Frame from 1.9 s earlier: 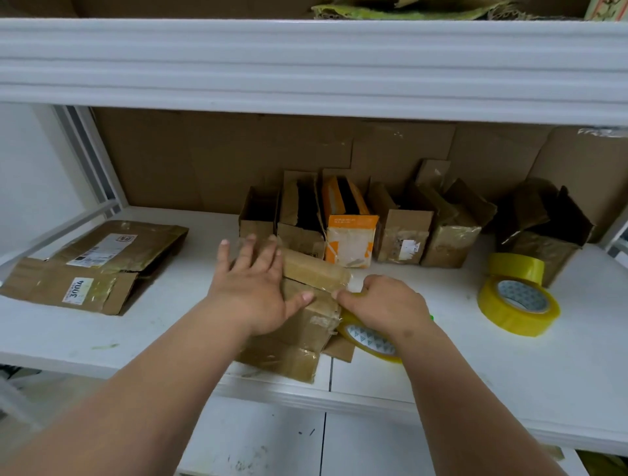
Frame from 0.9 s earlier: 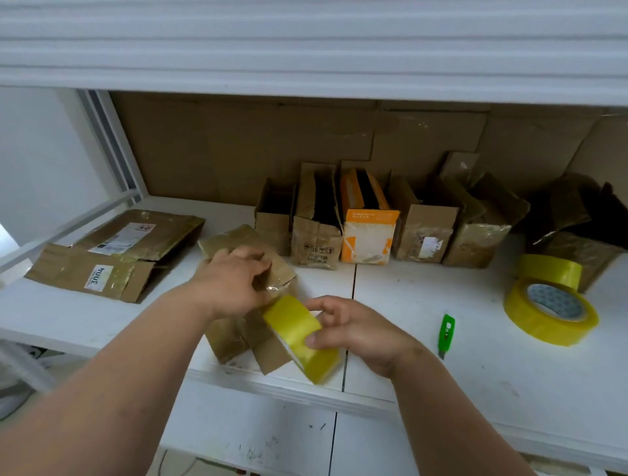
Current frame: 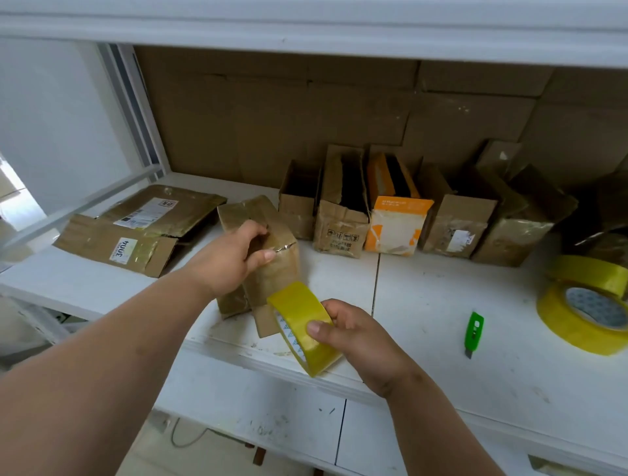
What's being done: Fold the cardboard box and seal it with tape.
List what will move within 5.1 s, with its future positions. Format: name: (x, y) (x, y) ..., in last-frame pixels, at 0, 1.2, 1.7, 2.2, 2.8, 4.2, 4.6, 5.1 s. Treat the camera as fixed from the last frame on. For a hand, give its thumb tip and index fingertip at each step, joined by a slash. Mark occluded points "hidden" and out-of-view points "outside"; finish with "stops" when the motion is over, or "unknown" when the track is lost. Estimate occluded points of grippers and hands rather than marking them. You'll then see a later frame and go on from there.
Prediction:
small brown cardboard box: (260, 257) (261, 244) (261, 238) (261, 238) (261, 238) (261, 238) (261, 238) (261, 243)
yellow tape roll: (304, 329) (301, 319) (303, 318) (302, 316) (300, 314) (302, 316) (298, 319) (303, 323)
green utility knife: (474, 334) (474, 334) (474, 334) (451, 341) (343, 256) (334, 281) (363, 289) (363, 289)
left hand: (272, 253)/(266, 233) (247, 255)/(232, 257) (286, 272)/(284, 276) (287, 266)/(288, 271) (285, 269)/(285, 278) (286, 277)/(282, 283) (285, 274)/(285, 279) (247, 259)/(238, 255)
right hand: (308, 326)/(300, 321) (308, 308)/(297, 305) (350, 296)/(343, 287) (459, 343)/(442, 325) (338, 257)/(334, 255) (344, 279)/(332, 268) (282, 265)/(281, 285) (279, 283)/(280, 285)

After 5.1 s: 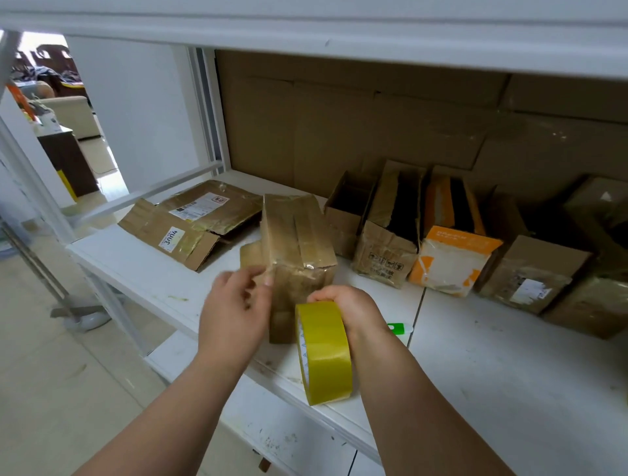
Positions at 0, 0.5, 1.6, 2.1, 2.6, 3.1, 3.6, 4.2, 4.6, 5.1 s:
small brown cardboard box: (296, 255) (291, 252) (277, 249) (275, 248) (279, 255) (289, 254) (282, 251) (276, 243) (276, 243) (281, 241)
yellow tape roll: (324, 351) (322, 350) (321, 350) (323, 350) (324, 350) (324, 355) (322, 346) (317, 349) (322, 345) (307, 316)
left hand: (275, 273)/(268, 267) (311, 275)/(299, 236) (301, 281)/(284, 252) (297, 274)/(289, 240) (265, 277)/(265, 234) (268, 251)/(275, 215) (289, 274)/(283, 258) (322, 286)/(319, 276) (320, 283)/(310, 287) (286, 273)/(280, 279)
right hand: (306, 302)/(307, 305) (309, 299)/(310, 300) (321, 296)/(323, 297) (317, 292)/(315, 294) (315, 291)/(314, 293) (325, 295)/(321, 296) (322, 286)/(318, 287) (320, 290)/(314, 290) (319, 281)/(312, 276) (322, 265)/(333, 246)

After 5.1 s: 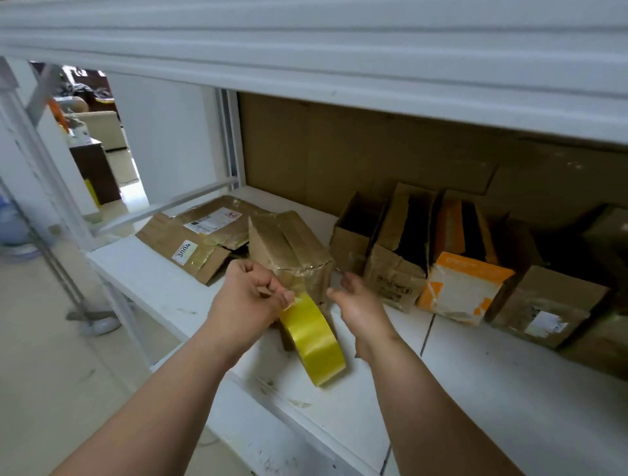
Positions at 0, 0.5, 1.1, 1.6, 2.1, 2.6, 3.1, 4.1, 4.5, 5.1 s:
small brown cardboard box: (290, 260) (277, 263) (254, 275) (254, 275) (254, 275) (254, 275) (254, 275) (256, 279) (261, 278) (264, 280)
yellow tape roll: (312, 339) (255, 346) (203, 344) (177, 332) (293, 338) (336, 306) (332, 311) (318, 323) stops
left hand: (293, 294)/(287, 299) (260, 291)/(247, 292) (201, 269)/(190, 282) (159, 240)/(150, 256) (177, 234)/(168, 239) (208, 240)/(198, 247) (212, 257)/(203, 269) (255, 265)/(227, 277) (266, 273)/(231, 276) (234, 287)/(239, 281)
right hand: (329, 286)/(342, 267) (297, 285)/(301, 291) (226, 326)/(239, 341) (149, 355)/(190, 351) (290, 308)/(296, 322) (317, 258)/(331, 275) (302, 261)/(324, 289) (284, 282)/(315, 296) (271, 273)/(310, 290) (269, 285)/(306, 291)

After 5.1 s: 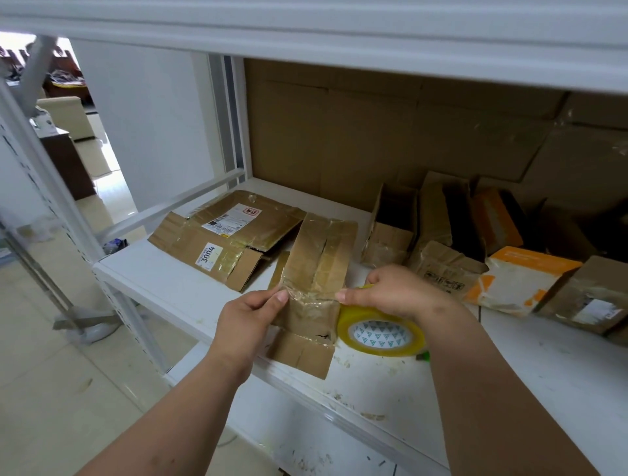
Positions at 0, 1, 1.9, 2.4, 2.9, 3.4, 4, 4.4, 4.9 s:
small brown cardboard box: (316, 287) (330, 260) (327, 270) (327, 264) (332, 260) stops
yellow tape roll: (381, 328) (359, 332) (315, 352) (305, 344) (313, 343) (316, 344) stops
green utility knife: (423, 355) (423, 355) (423, 355) (423, 355) (423, 355) (428, 356) (379, 299) (326, 284) (311, 290)
left hand: (284, 296)/(286, 289) (322, 276)/(269, 246) (309, 275)/(278, 228) (301, 265)/(273, 227) (301, 290)/(301, 300) (306, 301)/(308, 298) (307, 306)/(310, 303) (305, 305)/(309, 300) (301, 302)/(302, 300)
right hand: (329, 294)/(360, 295) (346, 313)/(345, 312) (322, 369)/(316, 349) (303, 336)/(303, 331) (307, 341)/(307, 329) (438, 359)/(431, 345) (368, 299)/(370, 293) (327, 280)/(308, 274) (323, 281)/(302, 278)

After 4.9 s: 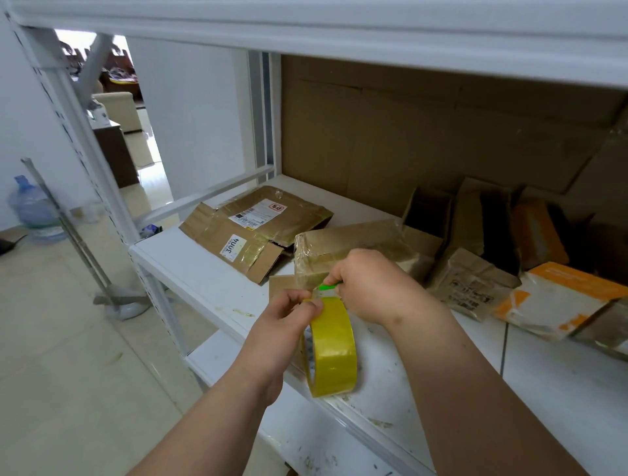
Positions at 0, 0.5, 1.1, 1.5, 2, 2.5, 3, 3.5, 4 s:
small brown cardboard box: (348, 253) (348, 253) (348, 253) (348, 253) (356, 260) (348, 260) (352, 261) (344, 258) (324, 234)
yellow tape roll: (330, 345) (325, 344) (328, 349) (329, 350) (329, 352) (334, 353) (344, 346) (375, 321) (373, 331)
green utility knife: (327, 288) (371, 300) (424, 345) stops
left hand: (317, 299)/(317, 297) (306, 300)/(309, 300) (317, 306)/(323, 300) (294, 287)/(299, 301) (327, 283)/(320, 256) (321, 282)/(311, 253) (317, 274)/(312, 245) (305, 257)/(291, 230) (272, 201)/(272, 187)
right hand: (340, 280)/(320, 276) (383, 299)/(365, 294) (321, 287)/(318, 296) (320, 301)/(320, 296) (322, 298)/(322, 298) (333, 303)/(331, 300) (350, 300)/(351, 296) (386, 281)/(392, 281) (381, 281)/(381, 282)

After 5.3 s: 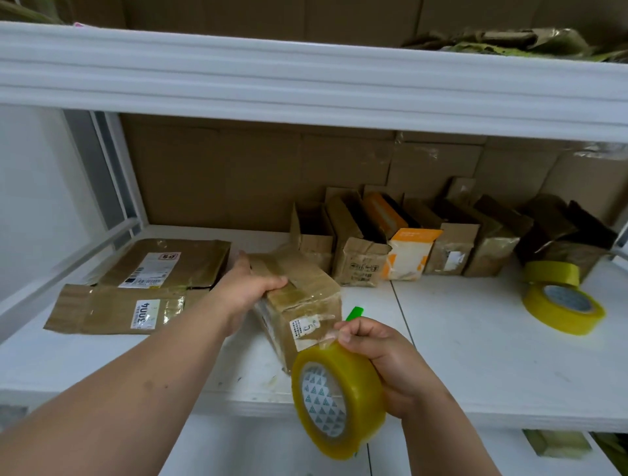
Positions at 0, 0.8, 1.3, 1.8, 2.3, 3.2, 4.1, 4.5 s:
small brown cardboard box: (296, 302) (304, 300) (342, 297) stops
yellow tape roll: (338, 398) (357, 374) (369, 385) (367, 385) (337, 353) (395, 319) (373, 325) (365, 332)
left hand: (296, 279)/(243, 250) (297, 291)/(290, 277) (369, 320)/(343, 329) (337, 326)/(335, 341) (276, 299)/(280, 314) (222, 288)/(226, 299) (240, 316)/(232, 342) (251, 315)/(241, 326)
right hand: (332, 343)/(336, 340) (343, 325)/(343, 320) (346, 332)/(350, 328) (354, 334)/(339, 326) (379, 355)/(346, 353) (375, 289)/(375, 296) (327, 298)/(352, 305) (321, 309)/(346, 306)

